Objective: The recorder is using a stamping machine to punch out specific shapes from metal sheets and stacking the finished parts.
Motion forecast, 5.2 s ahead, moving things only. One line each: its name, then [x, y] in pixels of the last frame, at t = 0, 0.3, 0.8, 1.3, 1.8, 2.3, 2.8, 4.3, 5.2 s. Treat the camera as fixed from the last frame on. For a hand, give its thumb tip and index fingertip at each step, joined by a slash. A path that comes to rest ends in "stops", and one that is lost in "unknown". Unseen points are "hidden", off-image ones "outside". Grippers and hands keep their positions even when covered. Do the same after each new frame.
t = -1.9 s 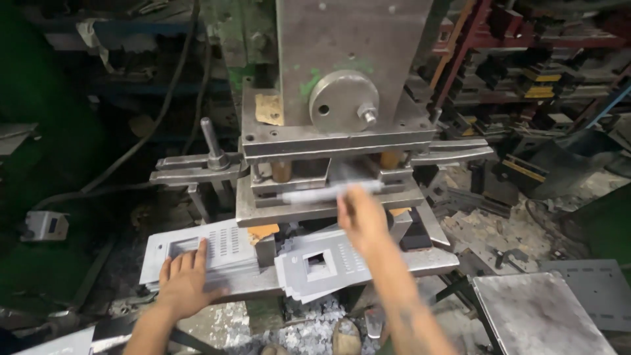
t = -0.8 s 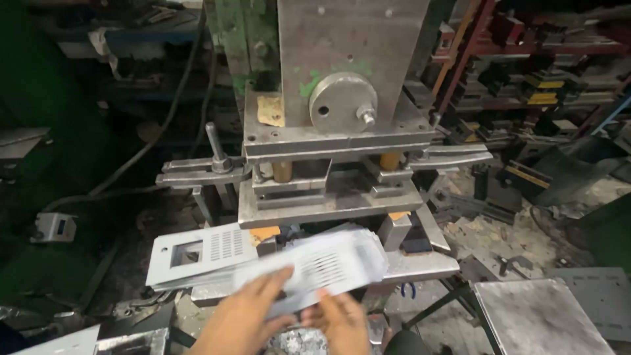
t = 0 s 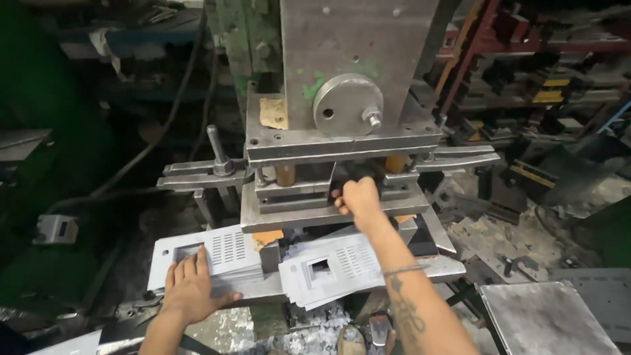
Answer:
slotted metal sheet: [343, 175] [344, 177] [344, 176] [343, 180] [341, 259] [334, 267] stops
slotted metal sheet: [206, 253] [206, 253] [206, 253] [206, 253] [204, 256] [223, 305] [343, 230] [344, 177] [343, 188]
left hand: [238, 299]/[196, 248] [239, 300]/[195, 249] [240, 297]/[196, 248] [240, 295]/[198, 250] [215, 290]/[199, 253] [201, 347]/[205, 323] [236, 305]/[199, 246] [234, 311]/[196, 257] [213, 288]/[197, 255]
right hand: [347, 188]/[338, 194] [353, 190]/[347, 186] [348, 190]/[341, 188] [347, 182]/[342, 184] [363, 285]/[359, 296] [316, 341]/[309, 346] [365, 244]/[359, 240] [345, 192]/[341, 187] [355, 191]/[350, 196]

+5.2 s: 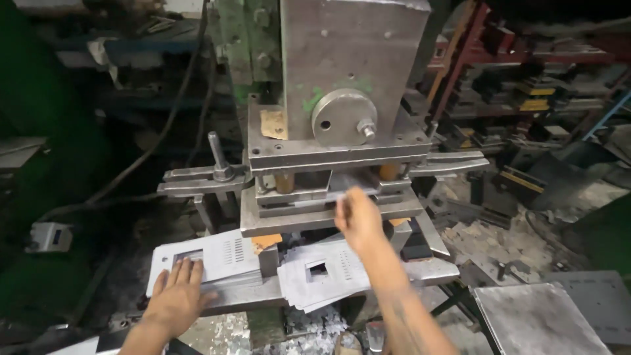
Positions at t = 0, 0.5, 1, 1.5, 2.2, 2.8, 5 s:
slotted metal sheet: [340, 191] [330, 270] [330, 270] [330, 270] [330, 270] [330, 270] hidden
slotted metal sheet: [204, 257] [206, 294] [332, 231] [343, 185] [342, 179] [339, 181] [331, 266]
left hand: [213, 292]/[197, 259] [196, 336]/[186, 333] [246, 279]/[229, 247] [239, 314]/[201, 256] [237, 317]/[200, 255] unknown
right hand: [352, 195]/[347, 199] [327, 328]/[326, 337] [354, 245]/[348, 243] [345, 195]/[335, 200] [342, 195]/[339, 194] [344, 196]/[339, 192] unknown

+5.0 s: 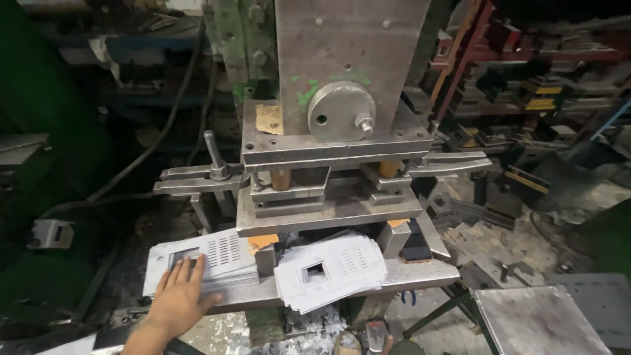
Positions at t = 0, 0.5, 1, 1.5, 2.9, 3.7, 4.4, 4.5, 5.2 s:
slotted metal sheet: [201, 257] [199, 258] [264, 309] [337, 217] [338, 178] [334, 214] [329, 264] stops
slotted metal sheet: hidden hidden [202, 258] [202, 258] [202, 258] [202, 258] [263, 309] [282, 303] [344, 178]
left hand: [218, 299]/[197, 254] [187, 287]/[187, 273] outside/[260, 332] [224, 262]/[207, 247] [236, 311]/[195, 255] [201, 286]/[190, 257] outside/[238, 331] outside/[257, 330] [240, 308]/[200, 251]

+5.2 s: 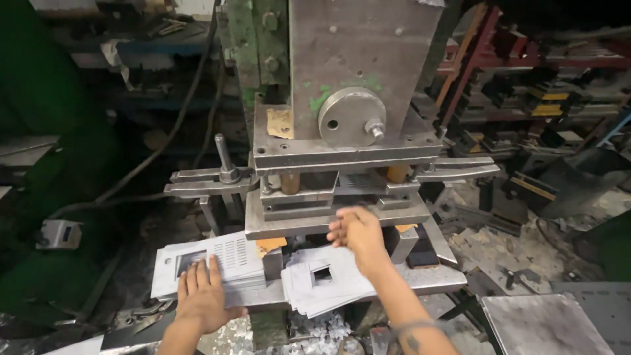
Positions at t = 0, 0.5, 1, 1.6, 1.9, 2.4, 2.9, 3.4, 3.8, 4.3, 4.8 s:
slotted metal sheet: [351, 183] [347, 184] [347, 182] [348, 188] [342, 226] [334, 271] stops
slotted metal sheet: [208, 260] [208, 260] [208, 260] [208, 275] [178, 284] [292, 303] [344, 194] [344, 182] stops
left hand: [246, 313]/[207, 255] [248, 315]/[207, 256] [249, 315]/[208, 256] outside/[205, 310] [166, 332]/[182, 290] [272, 331]/[282, 301] [222, 312]/[199, 266] [221, 322]/[195, 265] [217, 320]/[196, 266] [204, 302]/[197, 267] [193, 293]/[198, 274]
right hand: [348, 213]/[340, 214] [352, 198]/[349, 196] [348, 192]/[343, 197] [350, 192]/[346, 192] [366, 248]/[361, 257] [308, 304]/[301, 294] [366, 211]/[361, 213] [351, 195]/[343, 199] [347, 199]/[343, 197] [347, 197]/[343, 197] [353, 200]/[346, 194]

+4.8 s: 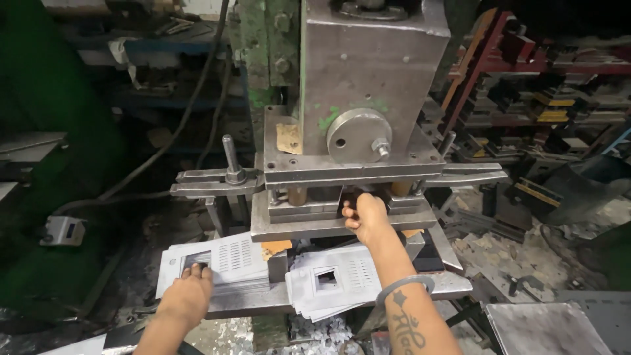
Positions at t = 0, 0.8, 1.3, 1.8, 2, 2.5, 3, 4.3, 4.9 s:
slotted metal sheet: [353, 188] [341, 278] [341, 278] [341, 278] [341, 278] [341, 278] [341, 278] [341, 278] hidden
slotted metal sheet: [213, 260] [212, 257] [211, 256] [256, 313] [307, 302] [354, 188] [352, 184] [348, 189] [341, 275]
slotted metal sheet: hidden hidden hidden [208, 264] [208, 264] [208, 264] [208, 264] [208, 264] [201, 282]
left hand: [197, 291]/[203, 273] [186, 279]/[186, 268] [175, 285]/[182, 273] outside/[240, 340] [267, 343]/[268, 310] [226, 305]/[211, 261] [225, 311]/[209, 261] [226, 308]/[209, 261] [185, 302]/[207, 274]
right hand: [358, 202]/[352, 196] [345, 325]/[339, 338] unknown

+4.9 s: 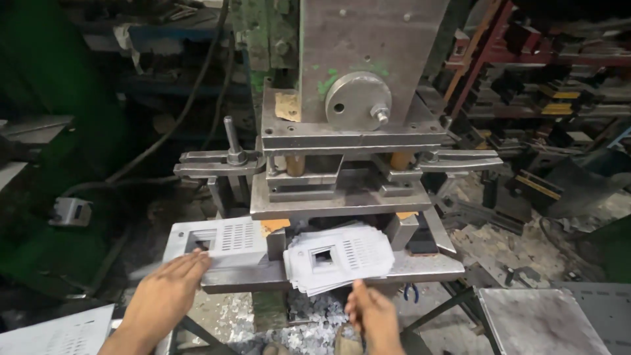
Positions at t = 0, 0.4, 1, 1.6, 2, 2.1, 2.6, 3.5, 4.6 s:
slotted metal sheet: [202, 262] [300, 272] [333, 192] [356, 196] [353, 170] [352, 173] [353, 170] [344, 205] [339, 265]
slotted metal sheet: [218, 237] [218, 237] [218, 237] [218, 237] [218, 237] [218, 237] [218, 237] [218, 237] [352, 221]
left hand: [187, 282]/[208, 256] [269, 307]/[287, 274] [244, 296]/[218, 239] [242, 296]/[218, 241] [242, 294]/[217, 240] [241, 294]/[217, 240] [242, 293]/[218, 240] [207, 271]/[220, 241] [242, 263]/[230, 237]
right hand: [356, 285]/[352, 299] [319, 284]/[313, 277] [371, 205]/[362, 208] [358, 207]/[350, 211] [359, 186]/[352, 189] [362, 185]/[356, 184] [353, 185]/[350, 187] [365, 216]/[360, 224] [376, 236]/[369, 230]

